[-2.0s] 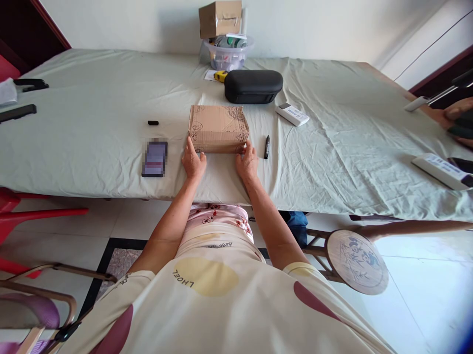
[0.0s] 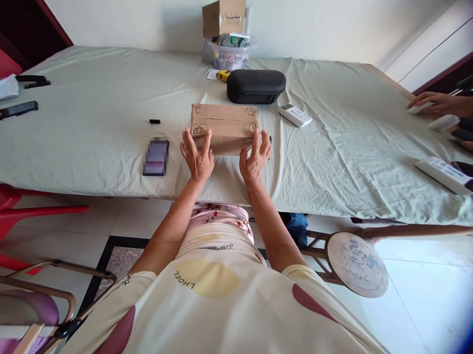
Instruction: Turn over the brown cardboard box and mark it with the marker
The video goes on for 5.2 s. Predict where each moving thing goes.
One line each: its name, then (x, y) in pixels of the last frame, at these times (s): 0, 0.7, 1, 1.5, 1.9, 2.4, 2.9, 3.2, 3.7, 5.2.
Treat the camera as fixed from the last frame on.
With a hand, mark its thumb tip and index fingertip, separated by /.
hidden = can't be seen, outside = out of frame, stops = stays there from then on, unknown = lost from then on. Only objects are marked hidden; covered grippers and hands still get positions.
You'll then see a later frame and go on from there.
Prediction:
brown cardboard box with doodles: (225, 128) (224, 126) (225, 122) (222, 124) (221, 123) (220, 123) (220, 125) (222, 126) (221, 125) (215, 127)
left hand: (212, 148)/(205, 131) (216, 137)/(215, 121) (215, 137)/(218, 123) (214, 145)/(211, 127) (212, 146)/(202, 125) (204, 148)/(190, 130) (202, 154)/(188, 136) (206, 151)/(187, 134) (213, 152)/(185, 132) (194, 146)/(177, 131)
right hand: (244, 145)/(252, 128) (231, 140)/(240, 119) (219, 143)/(220, 123) (240, 146)/(249, 127) (238, 148)/(244, 136) (236, 151)/(240, 141) (236, 149)/(241, 144) (235, 146)/(243, 140) (224, 147)/(251, 131) (241, 140)/(237, 150)

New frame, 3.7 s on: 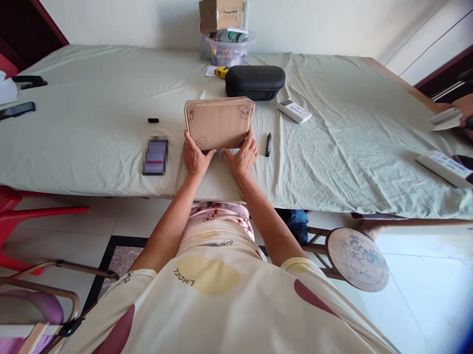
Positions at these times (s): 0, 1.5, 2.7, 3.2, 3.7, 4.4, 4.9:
brown cardboard box with doodles: (220, 123) (214, 124) (210, 113) (218, 114) (220, 114) (225, 110) (225, 111)
left hand: (213, 150)/(184, 130) (193, 145)/(176, 130) (175, 123)/(181, 115) (200, 129)/(194, 117) (203, 152)/(195, 133) (197, 140)/(193, 133) (196, 142)/(194, 131)
right hand: (224, 144)/(250, 128) (240, 138)/(237, 147) (237, 139)/(244, 131) (235, 146)/(233, 147) (233, 148)/(234, 148) (229, 150)/(228, 151) (226, 151)/(224, 155)

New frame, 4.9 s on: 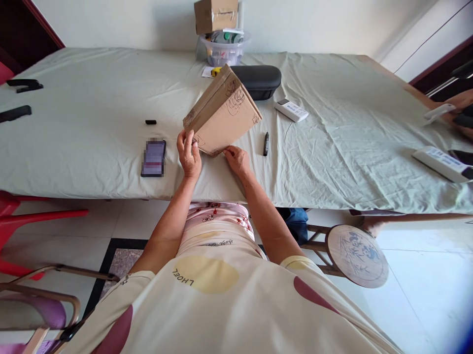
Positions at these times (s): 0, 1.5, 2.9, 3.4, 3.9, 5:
brown cardboard box with doodles: (222, 111) (218, 128) stops
left hand: (193, 143)/(192, 132) (195, 140)/(189, 127) (203, 144)/(197, 130) (199, 144)/(188, 126) (199, 142)/(188, 126) (192, 134)/(190, 126)
right hand: (224, 151)/(223, 155) (250, 136)/(244, 148) unknown

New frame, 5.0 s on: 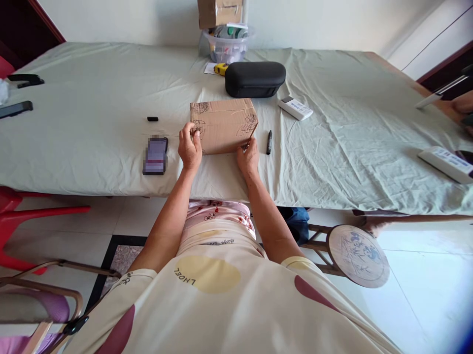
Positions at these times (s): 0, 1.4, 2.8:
black marker pen: (269, 143) (269, 138) (219, 147)
left hand: (195, 131)/(193, 123) (201, 130)/(197, 121) (207, 133)/(200, 121)
right hand: (240, 148)/(244, 139) (269, 145)/(265, 141) (214, 155)/(211, 147)

